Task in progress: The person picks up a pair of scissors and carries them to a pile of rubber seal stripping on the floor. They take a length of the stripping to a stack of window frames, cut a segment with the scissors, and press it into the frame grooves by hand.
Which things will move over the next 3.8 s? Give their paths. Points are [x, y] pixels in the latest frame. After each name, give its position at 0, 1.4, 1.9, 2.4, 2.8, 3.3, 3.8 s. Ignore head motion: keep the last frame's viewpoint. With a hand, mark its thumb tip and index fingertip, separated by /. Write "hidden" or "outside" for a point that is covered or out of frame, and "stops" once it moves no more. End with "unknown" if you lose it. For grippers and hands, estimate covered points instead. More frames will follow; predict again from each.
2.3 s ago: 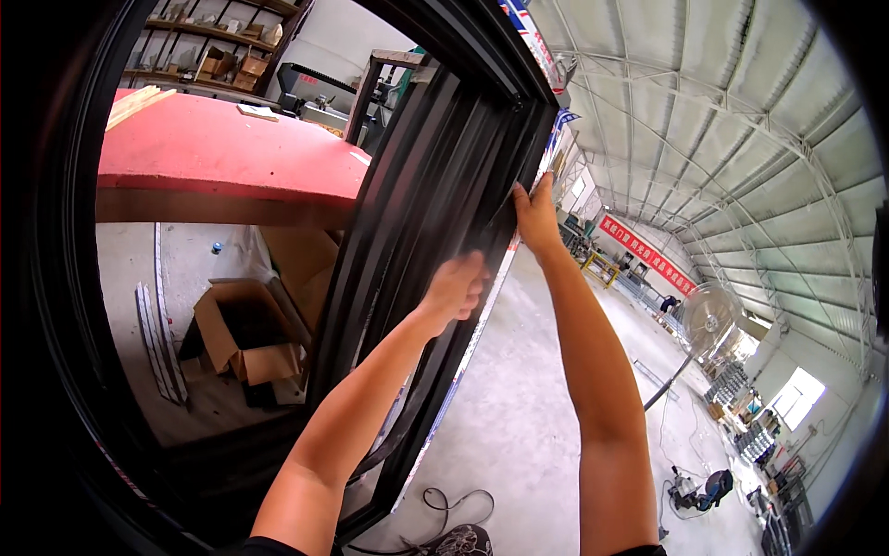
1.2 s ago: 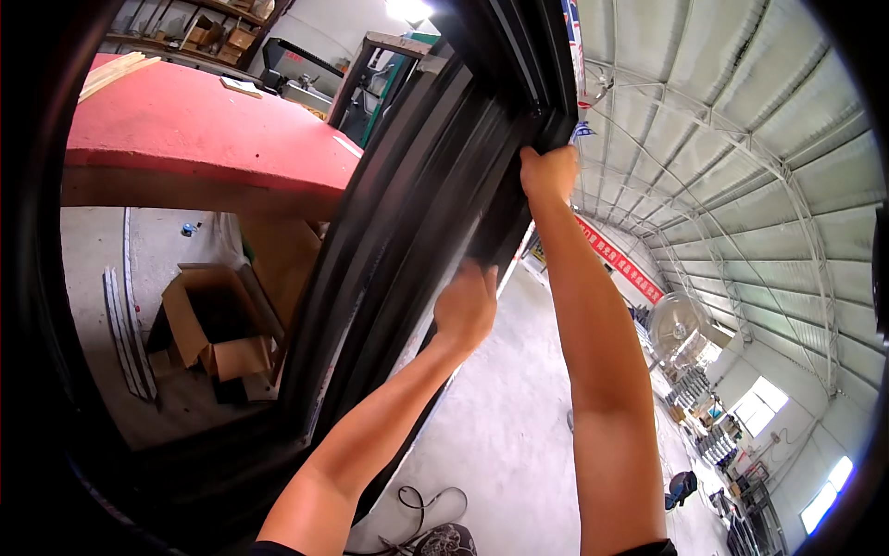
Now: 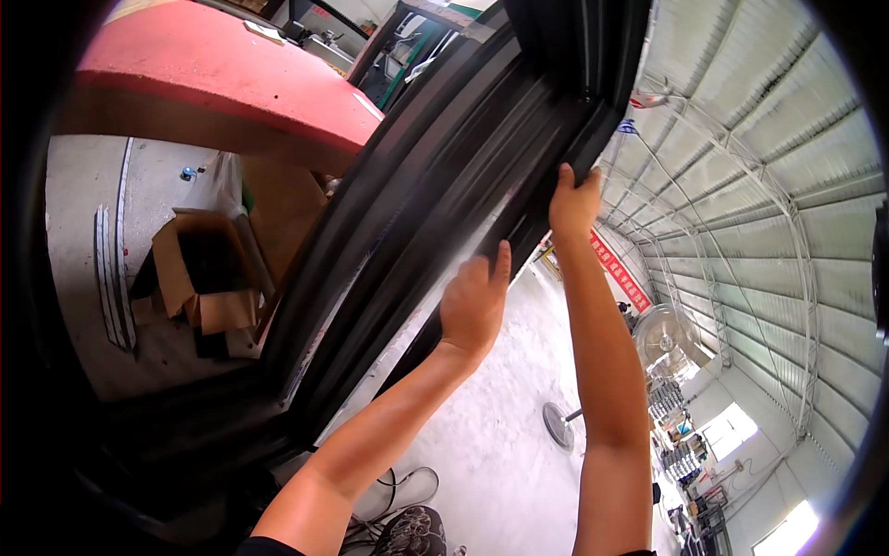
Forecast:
black rubber seal strip: [456, 306] [451, 299] [452, 311] [448, 318] [430, 331] [430, 335] [428, 346]
black window frame: [520, 236] [522, 236] [522, 240] [515, 246] [505, 259] [494, 267] [483, 282]
left hand: [484, 280]/[499, 242] [483, 280]/[497, 245] [495, 274]/[483, 266] [482, 291]/[500, 253] [460, 322]/[479, 288] [455, 323]/[474, 290] [445, 349]/[459, 313]
right hand: [565, 164]/[590, 166] [550, 182]/[559, 198] [552, 188]/[557, 203] [539, 208]/[551, 213] [530, 226]/[547, 230] [512, 242]/[536, 235] [492, 275]/[523, 259]

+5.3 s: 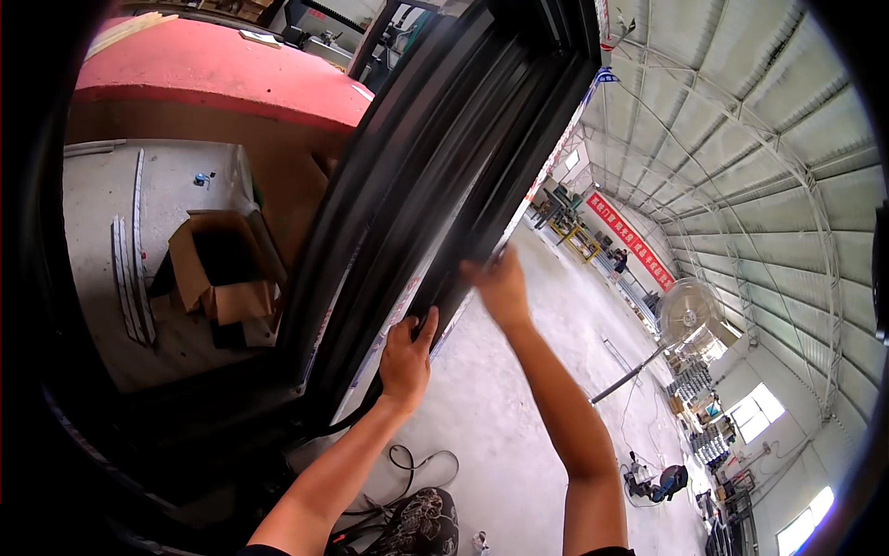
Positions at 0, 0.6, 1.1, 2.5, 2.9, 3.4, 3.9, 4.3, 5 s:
black rubber seal strip: [421, 316] [420, 311] [424, 309] [399, 348] [385, 366] [395, 359] stops
black window frame: [475, 247] [469, 253] [468, 248] [445, 288] [442, 308] [444, 311] [454, 304] [454, 293] [451, 290]
left hand: [418, 341]/[433, 308] [413, 344]/[434, 310] [416, 346]/[431, 308] [406, 372]/[415, 349] [396, 385]/[405, 363] [401, 378]/[407, 359] [404, 377]/[405, 361] [400, 382]/[406, 361] [397, 388]/[406, 361]
right hand: [465, 257]/[491, 243] [507, 182]/[549, 176] [512, 176]/[541, 176] [490, 217]/[529, 211] [490, 231]/[509, 225] [462, 286]/[476, 274] [454, 290]/[485, 276] [445, 307]/[471, 298] [433, 317]/[463, 316]

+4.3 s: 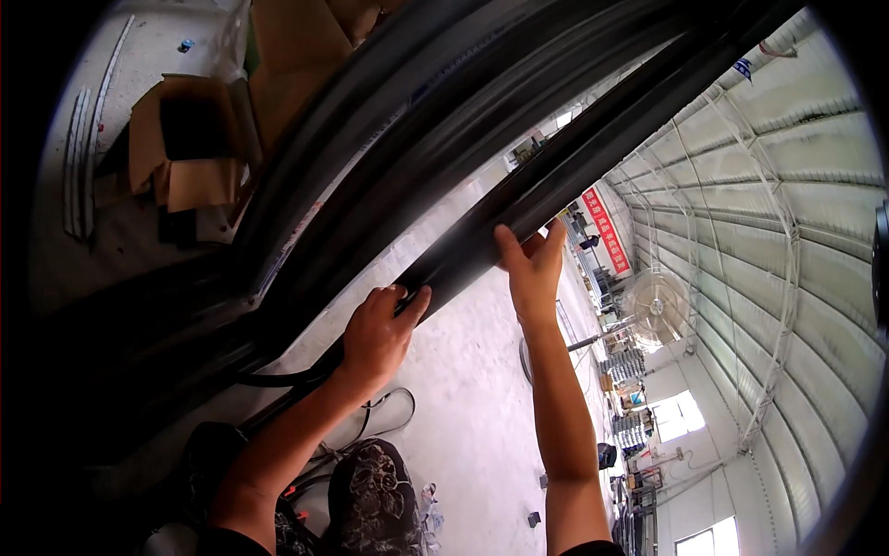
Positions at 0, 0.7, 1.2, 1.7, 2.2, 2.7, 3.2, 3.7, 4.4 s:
black rubber seal strip: [414, 282] [412, 283] [406, 288] [404, 282] [405, 282] [405, 285] [397, 284] [385, 295] [372, 316]
black window frame: [511, 217] [507, 212] [505, 214] [502, 209] [503, 209] [504, 215] [496, 211] [490, 209] [483, 224]
left hand: [407, 317]/[425, 290] [400, 323]/[425, 291] [405, 315]/[416, 283] [404, 314]/[413, 281] [407, 313]/[414, 285] [405, 313]/[413, 281] [401, 311]/[408, 280] [391, 321]/[386, 301] [377, 345]/[368, 334]
right hand: [497, 231]/[525, 227] [477, 241]/[510, 247] [482, 241]/[502, 246] [489, 232]/[504, 239] [464, 260]/[493, 262] [447, 274]/[478, 268] [432, 285]/[461, 280] [410, 302]/[440, 297] [402, 315]/[430, 310]

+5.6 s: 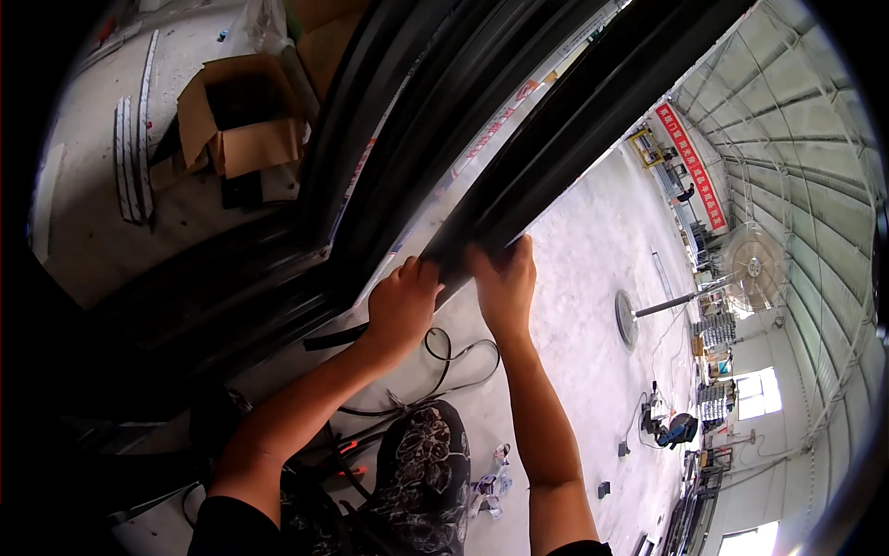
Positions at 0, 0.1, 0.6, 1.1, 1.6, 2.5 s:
black rubber seal strip: [438, 253] [440, 252] [439, 251] [439, 254] [423, 282] [406, 301]
black window frame: [561, 139] [565, 139] [566, 136] [571, 142] [572, 153] [507, 199]
left hand: [437, 288]/[428, 275] [436, 288]/[427, 275] [438, 287]/[429, 275] [443, 290]/[432, 283] [424, 311]/[412, 295] [409, 318]/[400, 310]
right hand: [474, 249]/[500, 248] [475, 246]/[501, 244] [508, 204]/[529, 205] [504, 194]/[591, 188] [490, 213]/[539, 204] [433, 297]/[451, 280]

